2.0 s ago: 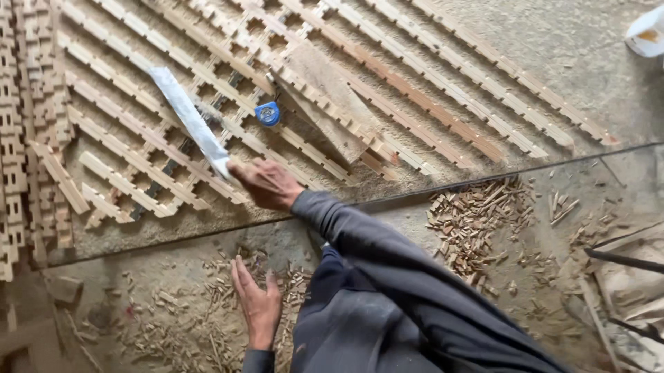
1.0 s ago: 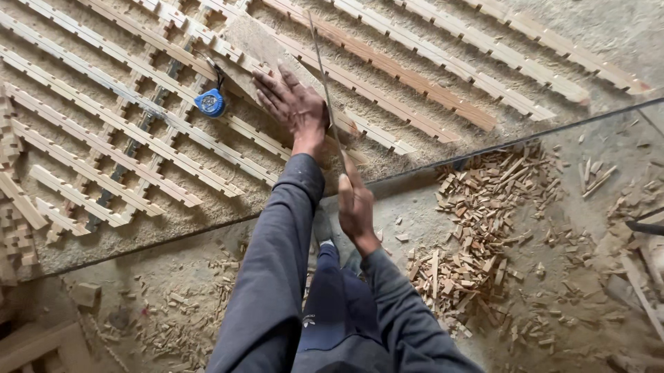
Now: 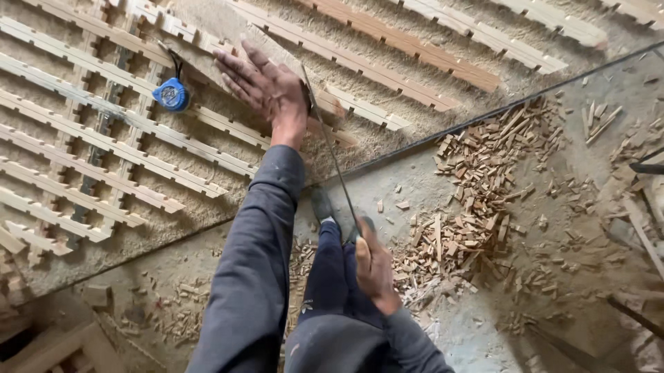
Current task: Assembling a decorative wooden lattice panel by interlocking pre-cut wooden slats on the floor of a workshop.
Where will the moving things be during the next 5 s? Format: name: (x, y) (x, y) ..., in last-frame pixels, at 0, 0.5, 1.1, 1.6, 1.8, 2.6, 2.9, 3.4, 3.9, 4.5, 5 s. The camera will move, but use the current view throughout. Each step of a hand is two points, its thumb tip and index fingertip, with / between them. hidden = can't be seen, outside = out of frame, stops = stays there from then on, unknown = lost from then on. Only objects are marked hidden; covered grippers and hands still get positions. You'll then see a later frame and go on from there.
hand saw with white handle: (335, 161) (340, 199) (321, 122) (261, 76) (256, 75) (256, 75) (256, 75) (256, 75) (256, 75) (248, 85) (243, 100)
long notched wooden slat: (192, 34) (205, 53) (120, 41) outside outside outside outside outside outside outside outside
left hand: (267, 72)/(237, 49) (266, 73)/(235, 52) (245, 104)/(200, 92) (303, 130)/(275, 104) (423, 123)/(390, 100) (408, 122)/(363, 110) (397, 129)/(354, 125) (393, 121)/(349, 117) (390, 109)/(345, 104) (292, 83)/(232, 99) (258, 98)/(240, 113)
right hand: (357, 241)/(355, 216) (365, 276)/(361, 253) (356, 212)/(346, 188) (279, 70)/(270, 35) (285, 83)/(274, 1) outside outside outside outside outside (390, 60)/(379, 42)

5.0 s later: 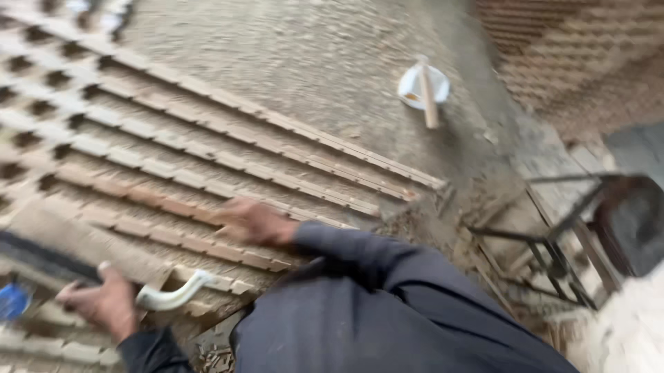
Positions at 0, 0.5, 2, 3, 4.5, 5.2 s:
hand saw with white handle: (83, 275) (69, 298) (73, 339) (70, 335) (68, 345) outside
rectangular wooden block: (88, 251) (73, 264) (42, 0) (67, 5) (107, 32) (157, 222)
left hand: (102, 267)/(79, 288) (86, 302)/(87, 304) (109, 346)/(127, 330) (106, 343)/(126, 330) (103, 353)/(124, 335) outside
right hand: (220, 235)/(212, 218) (127, 288)/(147, 252) (111, 28)/outside (126, 31)/outside (147, 54)/(98, 18) (178, 241)/(178, 216)

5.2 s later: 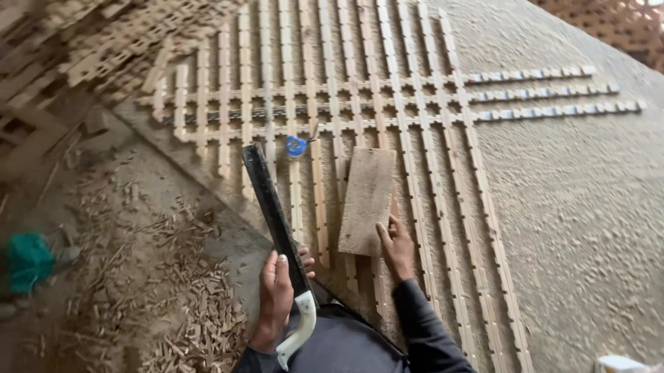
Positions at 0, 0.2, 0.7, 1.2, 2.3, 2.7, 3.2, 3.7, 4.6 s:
hand saw with white handle: (284, 243) (275, 258) (307, 225) (375, 168) (378, 169) (381, 171) (379, 167) (361, 153) (375, 165)
rectangular wooden block: (367, 201) (367, 200) (375, 185) stops
short wooden slat piece: (158, 66) (158, 66) (158, 66) (158, 66) (216, 48) (216, 44) (217, 44) (210, 36) (201, 27)
left hand: (282, 255)/(298, 250) (273, 268)/(289, 261) (282, 240)/(298, 231) (164, 104)/(166, 100) (203, 61)/(202, 52) (207, 55)/(204, 48) (203, 58)/(202, 44) (202, 50)/(199, 36) (192, 43)/(188, 33)
right hand: (378, 225)/(387, 215) (369, 250)/(371, 240) (312, 287)/(311, 274) (366, 197)/(385, 194) (369, 207)/(388, 198) (371, 207)/(392, 199) (370, 203)/(389, 196) (351, 188)/(368, 180) (367, 200)/(383, 191)

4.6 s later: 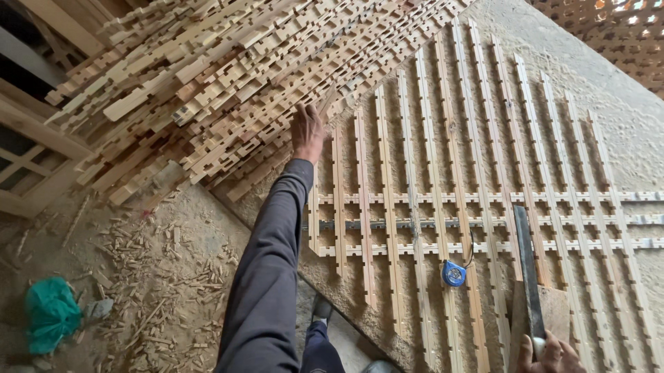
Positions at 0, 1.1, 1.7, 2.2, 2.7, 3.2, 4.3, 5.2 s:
hand saw with white handle: (532, 295) (533, 289) (533, 293) (531, 298) (519, 300) stops
long notched wooden slat: hidden hidden hidden hidden hidden (210, 96) (212, 87) (188, 83)
left hand: (313, 122)/(313, 113) (298, 134)/(292, 98) (277, 274)/(245, 253) (190, 340)/(154, 330) (149, 192)/(135, 179) (132, 183)/(131, 180) (101, 181)/(113, 171) (68, 162)/(83, 156)
right hand: (526, 338)/(548, 332) (528, 330)/(547, 327) (528, 331)/(550, 327) (524, 334)/(545, 335) (511, 351)/(549, 354) (488, 366)/outside outside outside

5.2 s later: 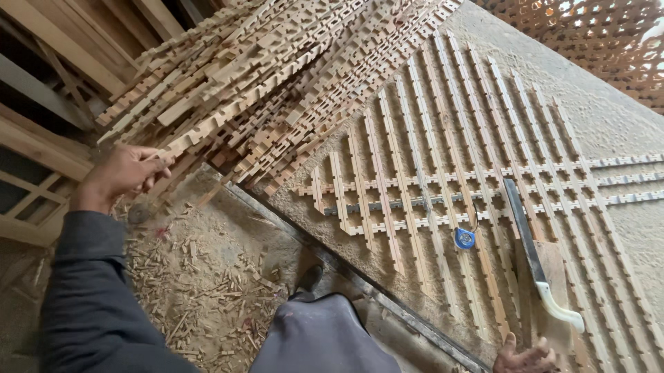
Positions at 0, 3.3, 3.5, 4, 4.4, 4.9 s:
long notched wooden slat: (254, 95) (191, 216) (165, 248) (142, 230) (97, 179) (317, 155)
left hand: (166, 165)/(172, 161) (111, 348)/(77, 369) (124, 324)/(96, 335) outside (397, 318)/(404, 322) (316, 165)/(321, 178)

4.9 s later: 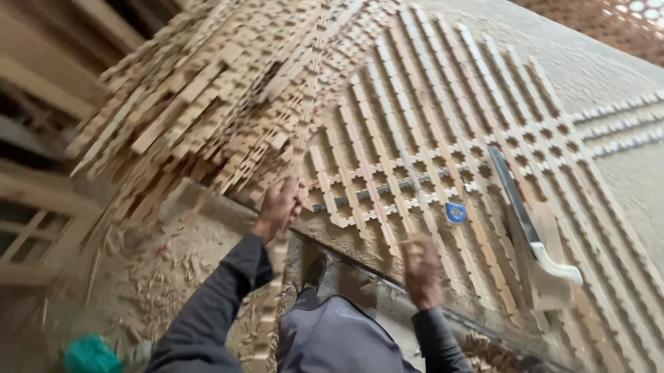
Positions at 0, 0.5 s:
long notched wooden slat: (296, 166) (443, 182)
left hand: (295, 176)/(303, 188) (444, 165)/(451, 174)
right hand: (405, 241)/(405, 239) (442, 275)/(423, 270)

